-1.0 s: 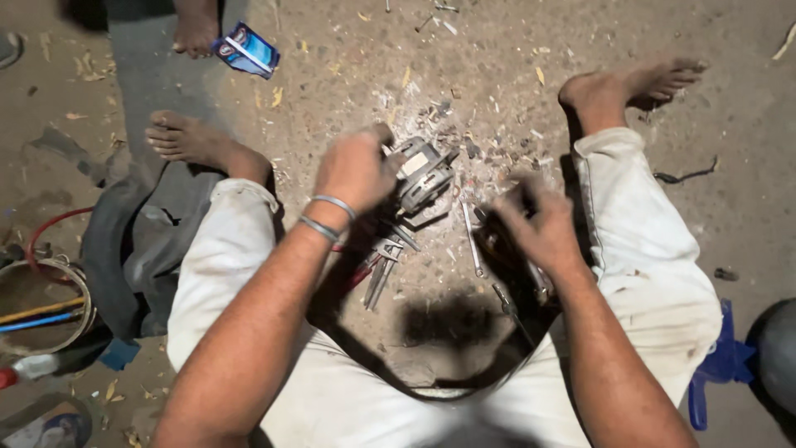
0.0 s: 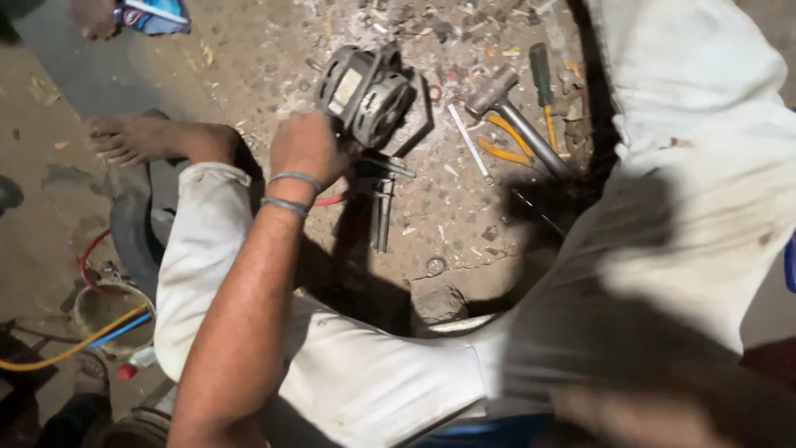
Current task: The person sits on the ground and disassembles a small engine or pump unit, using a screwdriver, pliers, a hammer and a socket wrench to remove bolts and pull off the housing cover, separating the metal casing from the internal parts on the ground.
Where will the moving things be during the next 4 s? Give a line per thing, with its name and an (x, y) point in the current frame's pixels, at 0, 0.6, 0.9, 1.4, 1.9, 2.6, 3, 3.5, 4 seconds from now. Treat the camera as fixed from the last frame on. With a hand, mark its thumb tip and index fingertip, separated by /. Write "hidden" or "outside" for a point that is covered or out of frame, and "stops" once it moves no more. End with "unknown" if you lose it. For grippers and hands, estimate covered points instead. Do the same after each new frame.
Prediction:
metal motor with triangular cover: (366, 96) (362, 85) (383, 122) (376, 104) (380, 101) (380, 85) (370, 77) stops
left hand: (345, 154)/(329, 141) (362, 116)/(342, 124) (350, 134)/(333, 150) (334, 98)/(325, 124) (349, 135)/(346, 147) (348, 130)/(346, 134) (338, 126)/(310, 75) (317, 70)/(308, 29) (328, 50)/(327, 34)
right hand: (494, 353)/(552, 337) (466, 92)/(481, 96) (450, 89)/(429, 124) (432, 123)/(435, 131) (423, 124)/(409, 133) (444, 109)/(442, 122) (428, 126)/(442, 127) (426, 137)/(441, 142) (428, 138)/(450, 138)

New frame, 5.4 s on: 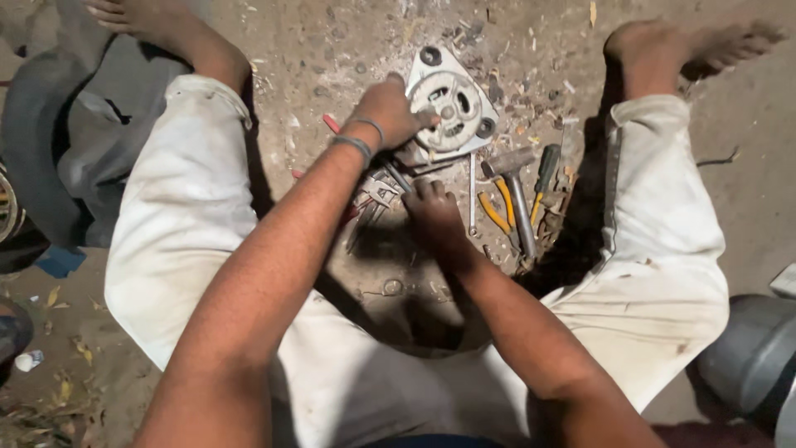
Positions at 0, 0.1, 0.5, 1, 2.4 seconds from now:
short steel punch rod: (399, 179) (404, 183) (415, 180) (422, 182) (535, 136)
left hand: (436, 120)/(401, 95) (439, 129)/(403, 116) (451, 130)/(430, 111) (429, 59)/(406, 81) (416, 75)/(421, 68)
right hand: (412, 217)/(408, 199) (413, 214)/(409, 198) (430, 206)/(439, 183) (427, 193)/(440, 177) (486, 129)/(487, 126)

